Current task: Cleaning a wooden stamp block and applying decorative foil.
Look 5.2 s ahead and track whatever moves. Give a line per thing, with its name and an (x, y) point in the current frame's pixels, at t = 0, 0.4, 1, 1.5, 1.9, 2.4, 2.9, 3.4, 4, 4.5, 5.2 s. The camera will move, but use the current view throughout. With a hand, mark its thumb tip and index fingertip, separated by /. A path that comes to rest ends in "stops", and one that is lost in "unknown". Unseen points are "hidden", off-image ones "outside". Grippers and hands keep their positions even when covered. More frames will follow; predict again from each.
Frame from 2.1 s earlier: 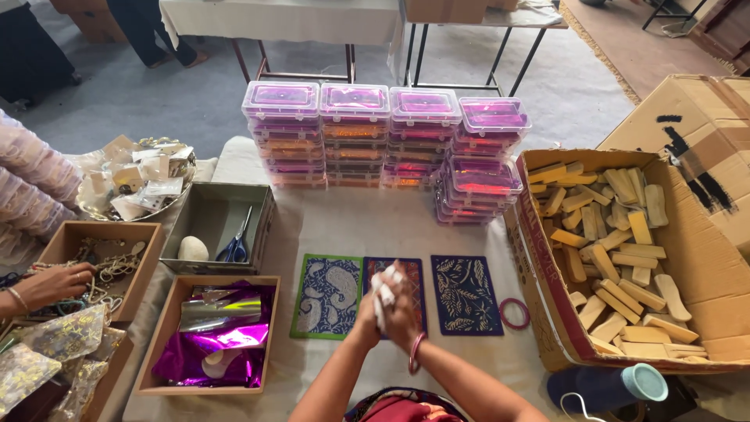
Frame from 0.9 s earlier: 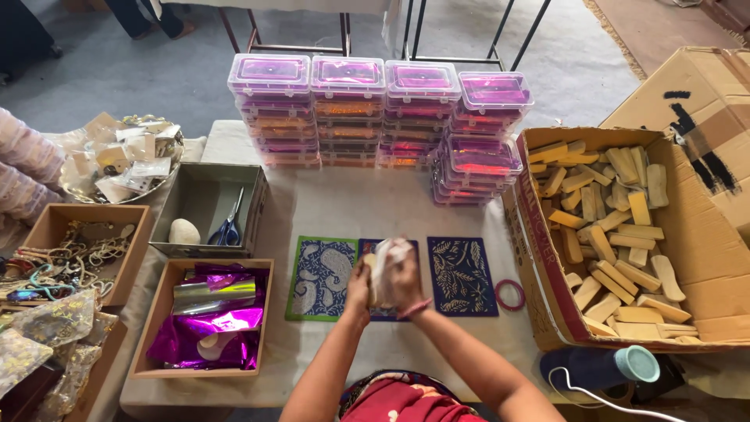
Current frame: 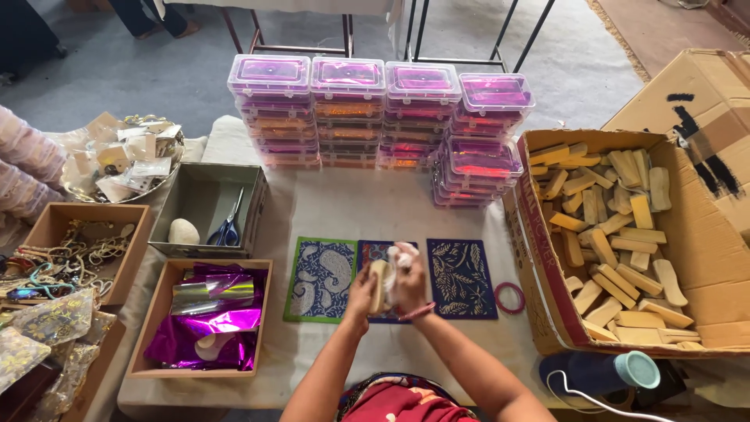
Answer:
white cleaning cloth: (398, 264) (404, 261) (382, 272) (380, 280) (395, 249) (403, 267) (401, 252) (400, 299) (420, 251) (419, 249) (377, 290)
pair of pale wooden blocks: (379, 286) (385, 284) (362, 272) (358, 285) (378, 293) (384, 292) (397, 293) (379, 285) (391, 292) (393, 290) (375, 299)
left hand: (379, 273)/(379, 262) (389, 283)/(395, 288) (358, 258)/(364, 255) (341, 268)/(355, 264) (373, 275)/(382, 265) (387, 275)/(387, 253) (401, 278)/(399, 261) (373, 265)/(376, 263) (399, 271)/(411, 274) (403, 282)/(408, 272) (375, 272)/(389, 269)
right hand: (397, 254)/(397, 246) (410, 244)/(403, 246) (370, 280)/(376, 265) (374, 289)/(376, 279) (395, 244)/(390, 237) (402, 243)/(390, 246) (406, 236)/(396, 239) (396, 278)/(394, 282) (419, 244)/(424, 235) (422, 248)/(421, 238) (375, 284)/(376, 269)

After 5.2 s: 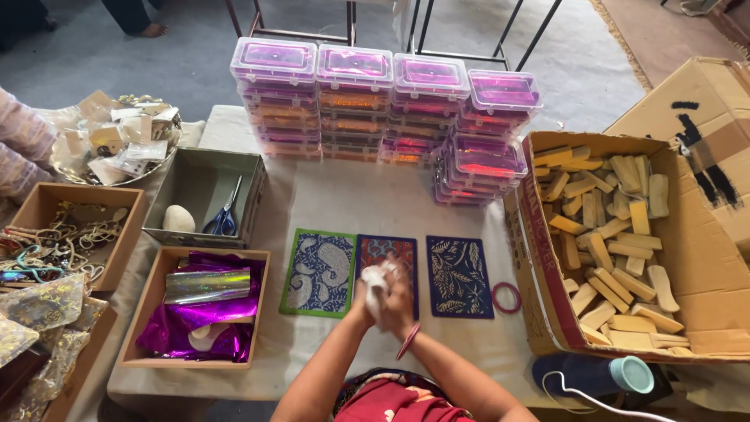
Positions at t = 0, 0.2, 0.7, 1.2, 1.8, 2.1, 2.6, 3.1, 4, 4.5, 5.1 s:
white cleaning cloth: (376, 287) (409, 260) (410, 269) (399, 250) (384, 252) (386, 251) (392, 262) (390, 267) (374, 260) (390, 253) (397, 275)
pair of pale wooden blocks: (373, 295) (390, 290) (387, 275) (384, 288) (370, 284) (382, 294) (386, 291) (384, 298) (383, 290) (383, 285) (380, 269)
left hand: (374, 268)/(388, 266) (394, 276)/(400, 278) (390, 282)/(391, 263) (384, 270)/(392, 268) (374, 279)/(375, 267) (382, 281)/(390, 279) (388, 274)/(394, 267) (390, 279)/(396, 290) (377, 266)/(388, 260) (389, 267)/(395, 272) (389, 267)/(383, 256)
right hand: (374, 281)/(376, 265) (409, 256)/(407, 246) (408, 276)/(414, 269) (395, 250)/(394, 242) (385, 251)/(390, 235) (384, 256)/(383, 248) (393, 247)/(388, 239) (390, 248)/(390, 257) (378, 260)/(376, 248) (394, 252)/(392, 249) (387, 282)/(396, 275)

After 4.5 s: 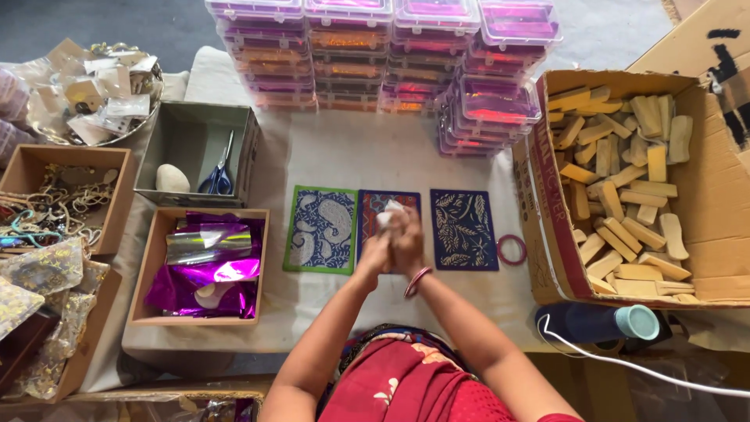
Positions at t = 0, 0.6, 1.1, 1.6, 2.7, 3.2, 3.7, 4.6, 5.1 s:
white cleaning cloth: (390, 216) (398, 238) (399, 197) (394, 208) (393, 211) (386, 208) (391, 220) (387, 218) (405, 236)
pair of pale wooden blocks: (384, 249) (381, 233) (382, 231) (387, 238) (382, 242) (379, 237) (382, 241) (393, 253) (381, 241)
left hand: (389, 230)/(396, 235) (389, 230)/(384, 219) (382, 222)/(395, 230) (404, 238)/(405, 234) (379, 229)/(390, 217) (391, 235)/(394, 223) (382, 225)/(385, 214) (395, 239)/(399, 249) (366, 234)/(376, 231)
right hand: (394, 214)/(393, 212) (388, 245)/(397, 238) (398, 196)/(395, 186) (401, 196)/(397, 205) (400, 205)/(403, 195) (402, 201)/(399, 194) (386, 219)/(385, 211) (405, 202)/(403, 202) (393, 235)/(398, 223)

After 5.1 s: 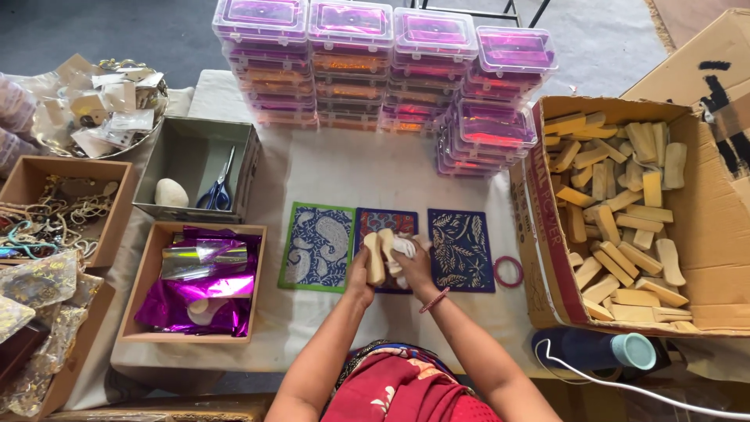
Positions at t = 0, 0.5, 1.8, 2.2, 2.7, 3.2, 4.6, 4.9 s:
white cleaning cloth: (403, 251) (388, 243) (362, 248) (398, 241) (406, 240) (387, 238) (391, 243) (374, 256)
pair of pale wooden blocks: (380, 256) (373, 250) hidden (364, 247) (368, 258) hidden (374, 266) (364, 272)
left hand: (365, 248)/(375, 245) (359, 241)/(375, 234) (369, 240)/(382, 234) (355, 242)/(364, 233) (354, 245)/(368, 237) (372, 248)/(392, 242) (380, 282)/(349, 243) (365, 285)/(349, 246)
right hand: (391, 250)/(396, 238) (379, 254)/(387, 231) (367, 264)/(368, 247) (406, 245)/(407, 229) (404, 273)/(395, 252) (369, 271)/(364, 251) (383, 240)/(393, 232) (362, 283)/(359, 261)

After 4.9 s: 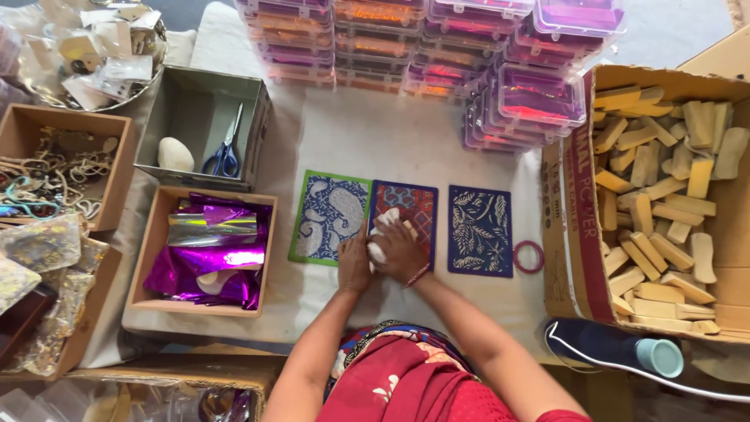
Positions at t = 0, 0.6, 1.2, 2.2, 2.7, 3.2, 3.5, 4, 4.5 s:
white cleaning cloth: (387, 232) (405, 250) (431, 233) (412, 233) (405, 220) (421, 210) (383, 234) (401, 226) (412, 232)
pair of pale wooden blocks: (375, 247) (390, 238) (400, 232) (398, 251) (390, 215) (408, 244) (383, 212) (392, 219) (401, 227)
left hand: (375, 260)/(361, 220) (380, 259)/(363, 216) (391, 246)/(394, 219) (392, 237)/(406, 231) (387, 224)/(399, 213) (408, 241)/(418, 228) (374, 216)/(389, 209) (398, 236)/(408, 226) (406, 227)/(400, 205)
right hand: (373, 260)/(371, 237) (409, 260)/(403, 256) (423, 245)/(428, 228) (398, 243)/(409, 233) (396, 244)/(408, 217) (442, 193)/(434, 188) (386, 269)/(388, 248) (391, 248)/(391, 232) (419, 222)/(408, 215)

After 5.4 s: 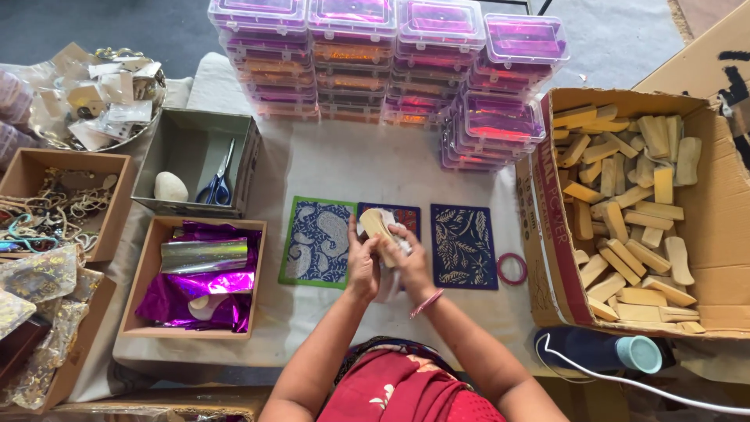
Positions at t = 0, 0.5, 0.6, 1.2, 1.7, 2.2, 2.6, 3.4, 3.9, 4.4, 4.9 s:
white cleaning cloth: (396, 238) (356, 242) (361, 239) (373, 225) (348, 230) (379, 230) (384, 230) (388, 246) (399, 255) (413, 219) (397, 230)
pair of pale wooden blocks: (379, 234) (385, 238) (379, 243) (376, 249) (384, 238) (371, 248) (373, 245) (379, 242) (383, 240) (393, 245) (386, 258)
left hand: (370, 235)/(350, 216) (373, 256)/(359, 244) (371, 257)/(355, 234) (376, 259)/(355, 225) (365, 255)/(349, 223) (370, 258)/(346, 224) (374, 263)/(347, 225) (377, 260)/(367, 233) (388, 251)/(360, 214) (388, 244)/(396, 235) (387, 246)/(401, 244)
right hand: (385, 243)/(387, 229) (362, 255)/(363, 239) (372, 252)/(370, 241) (384, 238)/(381, 229) (363, 263)/(361, 246) (384, 229)/(386, 218) (385, 228)/(386, 220) (398, 212)/(405, 214) (406, 222)/(403, 215) (422, 209)/(417, 209) (397, 232)/(399, 224)

